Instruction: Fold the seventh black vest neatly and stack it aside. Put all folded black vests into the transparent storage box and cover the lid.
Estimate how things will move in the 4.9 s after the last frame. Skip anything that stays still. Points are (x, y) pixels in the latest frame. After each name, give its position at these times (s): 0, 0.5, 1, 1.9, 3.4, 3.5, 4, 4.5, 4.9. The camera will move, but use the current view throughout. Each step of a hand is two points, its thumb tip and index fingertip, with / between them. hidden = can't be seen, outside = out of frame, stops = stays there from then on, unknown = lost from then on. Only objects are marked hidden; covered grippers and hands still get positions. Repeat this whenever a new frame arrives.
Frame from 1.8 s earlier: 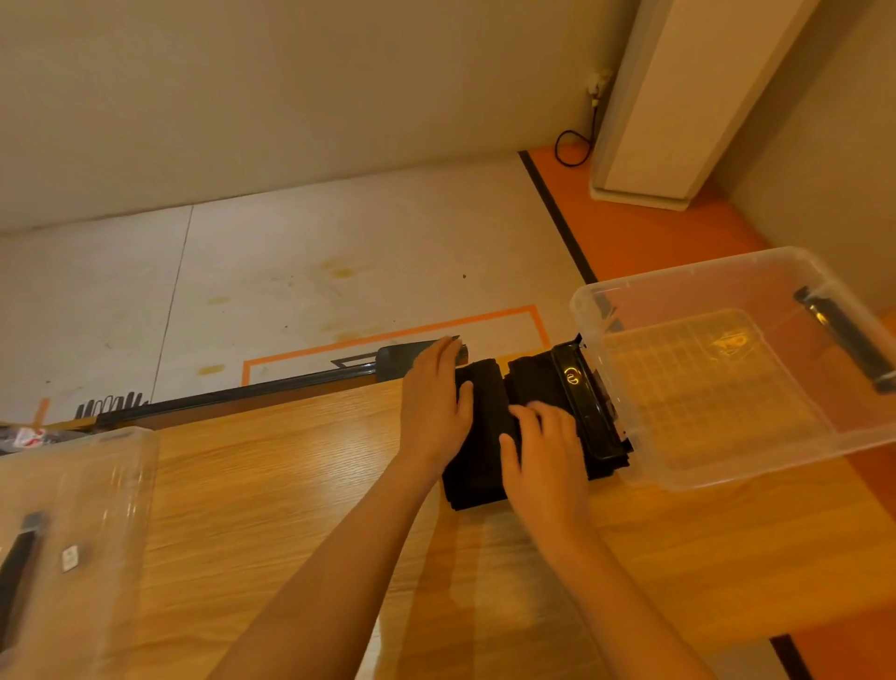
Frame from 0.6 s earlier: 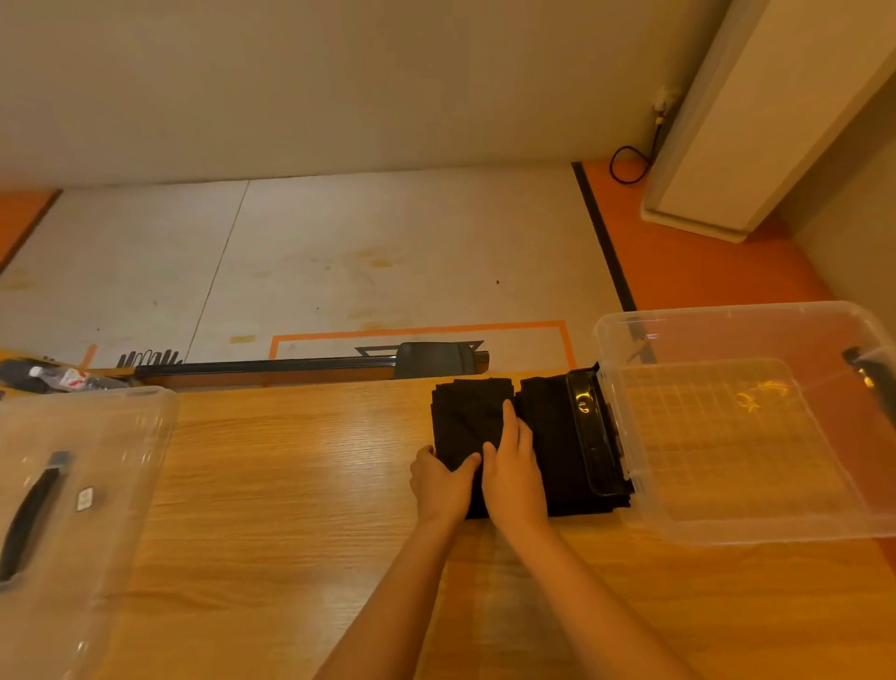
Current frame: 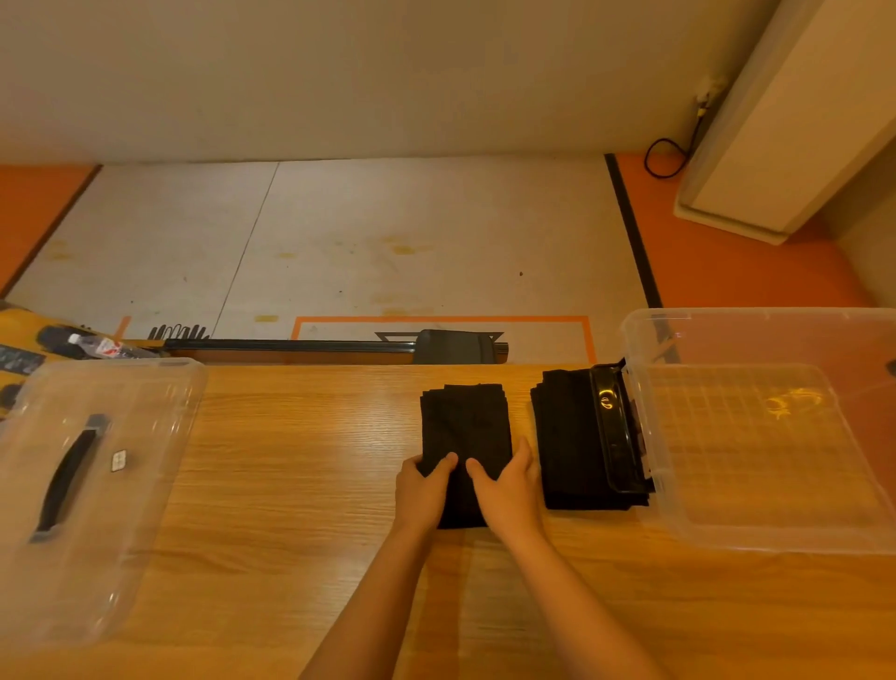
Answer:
stack of folded black vests: (466, 451) (468, 462) (471, 465) (573, 438) (847, 407) (850, 405) (842, 412) stops
left hand: (456, 458)/(441, 460) (464, 468)/(439, 473) (450, 476)/(466, 487) (567, 397)/(551, 351) (839, 381)/(776, 377) (827, 373)/(758, 352) (833, 418)/(819, 382) (867, 404)/(836, 351) (669, 418)/(635, 363)
right hand: (470, 455)/(523, 428) (458, 469)/(486, 474) (466, 472)/(479, 459) (569, 451)/(583, 416) (856, 410)/outside (860, 406)/outside (832, 422)/(833, 372) (878, 421)/(869, 355) (771, 451)/(737, 362)

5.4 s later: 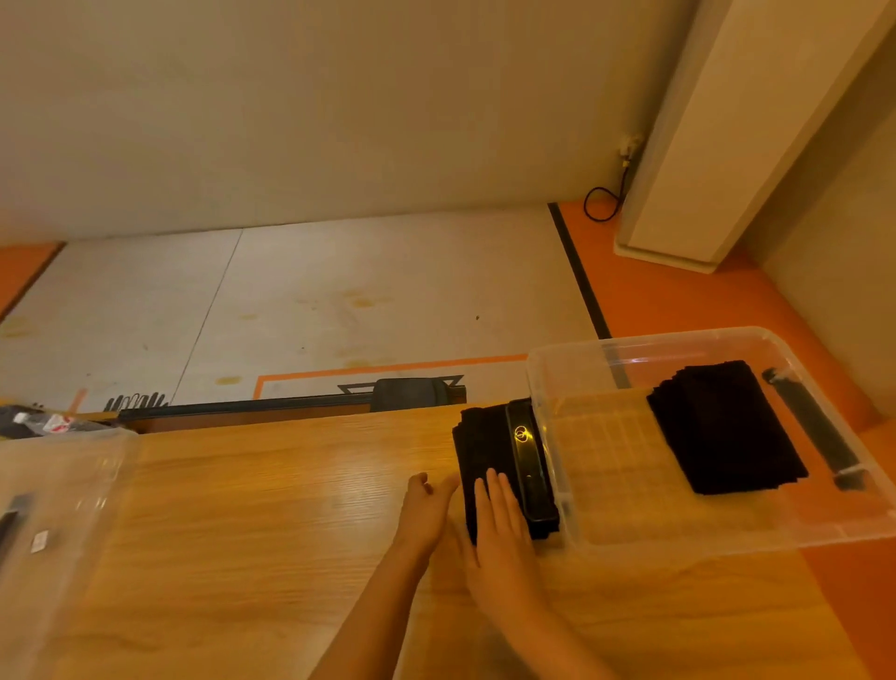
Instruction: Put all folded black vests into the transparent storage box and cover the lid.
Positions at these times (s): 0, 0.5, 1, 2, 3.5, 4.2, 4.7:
stack of folded black vests: (498, 470) (499, 467) (447, 490) (433, 506) (599, 451) (591, 451) (592, 446)
left hand: (457, 474)/(424, 468) (494, 460)/(477, 468) (433, 487)/(423, 507) (406, 497)/(404, 510) (625, 414)/(574, 387) (640, 447)/(609, 453) (631, 432)/(599, 432)
right hand: (460, 513)/(492, 467) (466, 519)/(501, 472) (421, 528)/(428, 488) (419, 503)/(438, 498) (650, 447)/(653, 432) (651, 444)/(677, 446) (673, 443)/(690, 413)

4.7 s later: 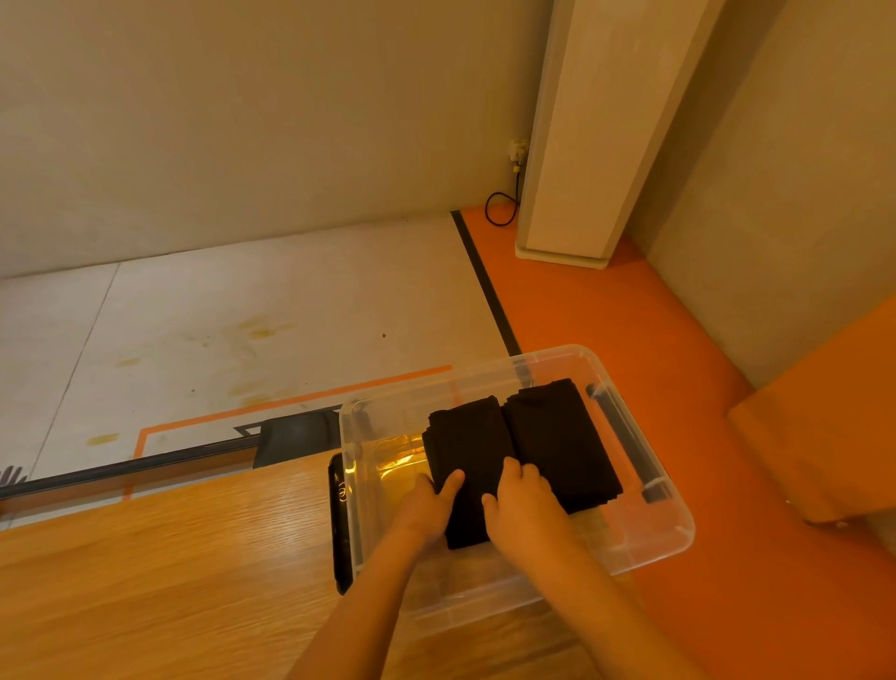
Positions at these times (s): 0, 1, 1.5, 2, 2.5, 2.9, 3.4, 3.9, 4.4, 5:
stack of folded black vests: (470, 468) (193, 565) stops
transparent storage box: (507, 480) (507, 480) (438, 512) (142, 608) (33, 656) stops
transparent lid with black handle: outside outside outside outside outside outside outside outside (103, 572) (63, 606)
left hand: (458, 470)/(438, 470) (403, 500)/(385, 452) (297, 529)/(293, 522) outside outside outside outside outside (65, 634)/(65, 565) (8, 640)/(33, 590)
right hand: (485, 483)/(508, 445) (606, 449)/(633, 401) (572, 490)/(593, 443) (296, 573)/(326, 522) outside/(27, 563) (2, 608)/(72, 549) (62, 603)/(106, 529) (85, 506)/(93, 460) (200, 565)/(232, 509) (199, 583)/(216, 516)

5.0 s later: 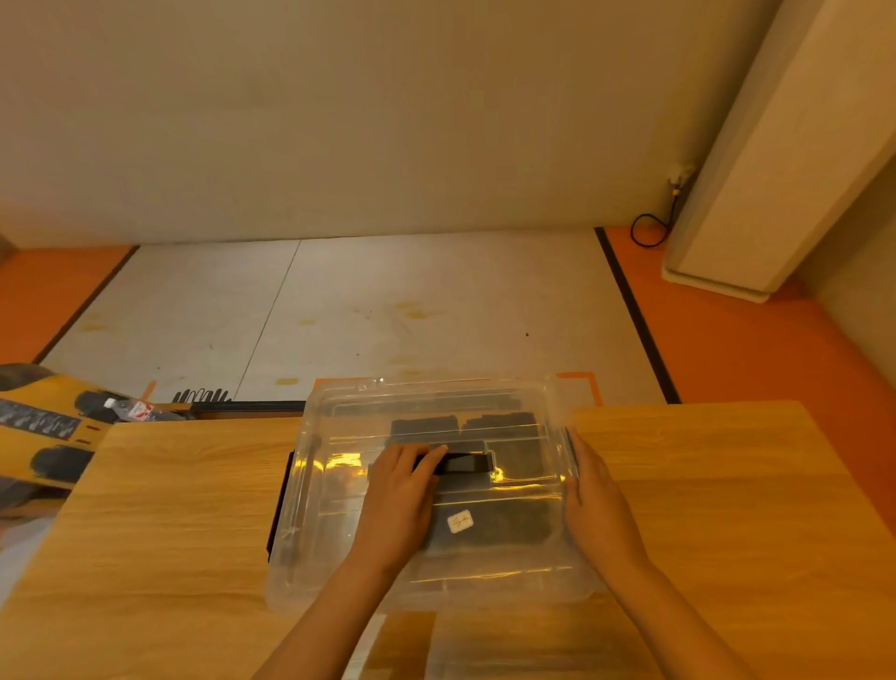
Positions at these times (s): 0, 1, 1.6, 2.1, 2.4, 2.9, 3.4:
transparent storage box: (434, 494) (434, 494) (434, 494) (434, 494) (434, 504) (466, 529) (497, 552)
transparent lid with black handle: (434, 471) (432, 481) (432, 481) (432, 481) (433, 482) (464, 506) (490, 528)
left hand: (437, 477)/(442, 448) (306, 466)/(277, 496) (298, 482)/(282, 492) (306, 479)/(288, 447) (309, 482)/(292, 437) (337, 491)/(317, 446) (371, 518)/(358, 457)
right hand: (562, 473)/(574, 425) (549, 484)/(592, 475) (551, 486)/(585, 464) (555, 488)/(589, 453) (551, 484)/(578, 441) (587, 487)/(615, 440) (626, 516)/(645, 455)

